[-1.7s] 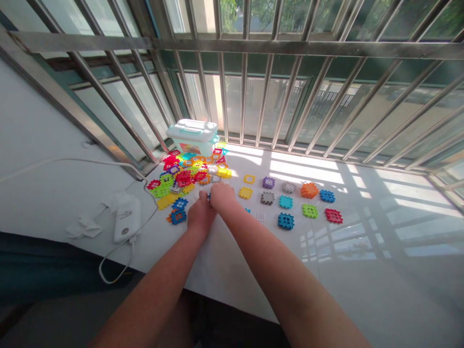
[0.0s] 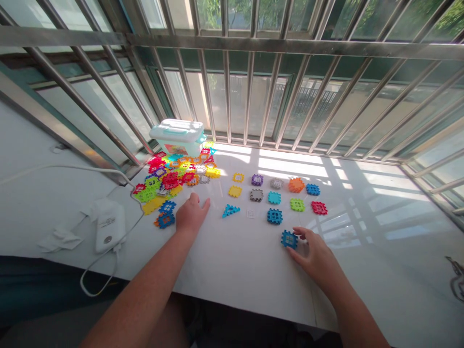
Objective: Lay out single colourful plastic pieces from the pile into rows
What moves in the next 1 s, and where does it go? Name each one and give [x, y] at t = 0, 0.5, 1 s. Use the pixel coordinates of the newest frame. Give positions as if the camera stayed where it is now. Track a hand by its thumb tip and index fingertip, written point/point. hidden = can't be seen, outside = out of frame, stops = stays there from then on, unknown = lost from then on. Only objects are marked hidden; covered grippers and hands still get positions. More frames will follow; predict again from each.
blue square plastic piece: [289, 239] [276, 214] [275, 214]
right hand: [291, 246]/[294, 230] [279, 223]/[279, 206] [277, 220]/[276, 205]

